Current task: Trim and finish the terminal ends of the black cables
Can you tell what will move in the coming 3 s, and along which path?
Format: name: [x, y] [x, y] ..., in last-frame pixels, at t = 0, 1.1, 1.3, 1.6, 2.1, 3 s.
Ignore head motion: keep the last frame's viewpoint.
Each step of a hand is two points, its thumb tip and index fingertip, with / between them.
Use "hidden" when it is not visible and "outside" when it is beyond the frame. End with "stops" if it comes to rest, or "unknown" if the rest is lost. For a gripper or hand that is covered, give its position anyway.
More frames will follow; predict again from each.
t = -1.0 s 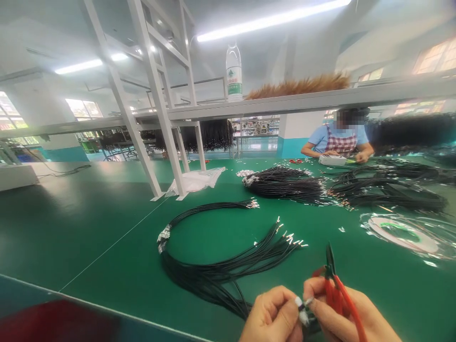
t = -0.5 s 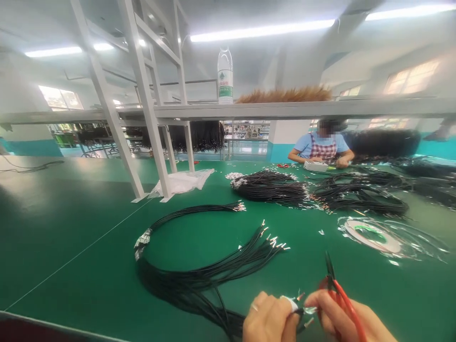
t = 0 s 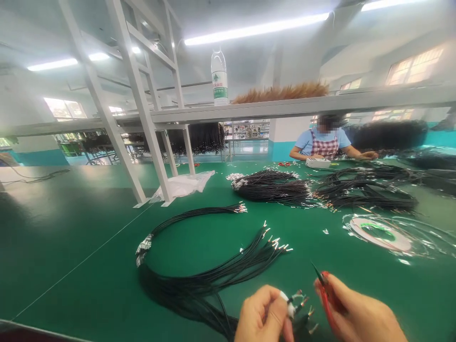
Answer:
red-handled pliers: [326, 294] [310, 241] stops
curved bundle of black cables with white terminals: [165, 290] [179, 271] stops
left hand: [292, 293]/[292, 319] [273, 235]/[267, 241] [267, 241]/[263, 235] [268, 245]/[267, 241] [270, 239]/[268, 241] [272, 233]/[270, 240]
right hand: [317, 289]/[312, 287] [263, 233]/[261, 242] [274, 230]/[269, 228] [268, 235]/[268, 241] [271, 234]/[269, 239] [275, 226]/[268, 232]

